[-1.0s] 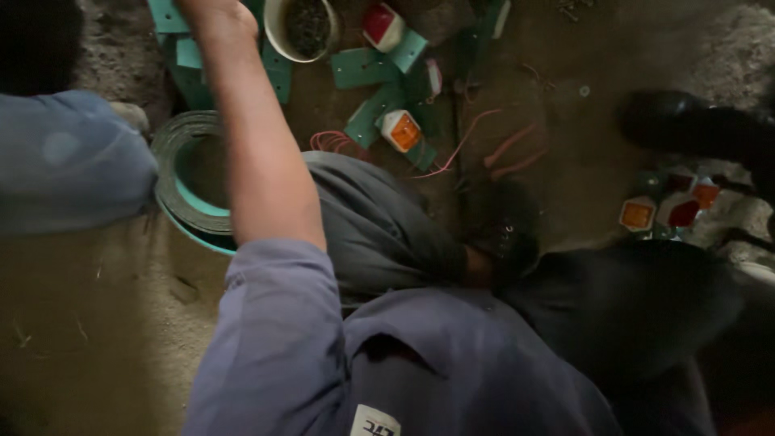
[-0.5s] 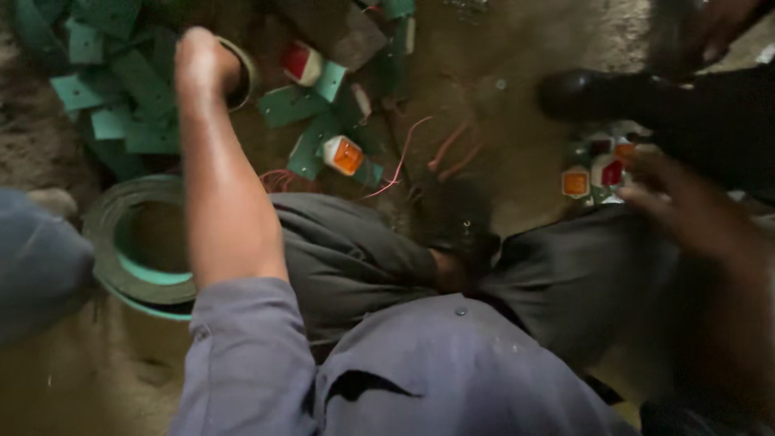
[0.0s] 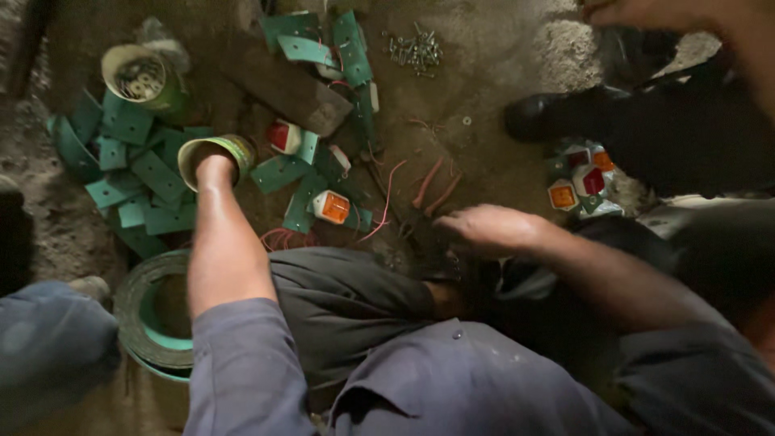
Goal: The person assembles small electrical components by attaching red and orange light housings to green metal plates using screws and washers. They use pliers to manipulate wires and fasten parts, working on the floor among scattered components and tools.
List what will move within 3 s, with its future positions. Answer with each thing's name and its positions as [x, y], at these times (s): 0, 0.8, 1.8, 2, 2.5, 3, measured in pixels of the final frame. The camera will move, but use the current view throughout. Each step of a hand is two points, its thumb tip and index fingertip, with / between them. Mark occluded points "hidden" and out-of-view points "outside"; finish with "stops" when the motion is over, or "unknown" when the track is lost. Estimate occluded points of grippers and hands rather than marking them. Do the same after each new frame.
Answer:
bunch of small metal screws: [414, 50] [414, 50] [376, 27] [366, 20] [366, 18] hidden
left hand: [236, 169]/[224, 169] [233, 147]/[217, 146] [291, 81]/[272, 76] [316, 83]/[309, 85] [351, 83]/[333, 71] [363, 107]/[342, 100]
right hand: [455, 254]/[438, 222] [467, 237]/[451, 202] [409, 37]/[408, 27] [398, 29]/[400, 16] [404, 41]/[406, 36] [401, 35]/[405, 35]

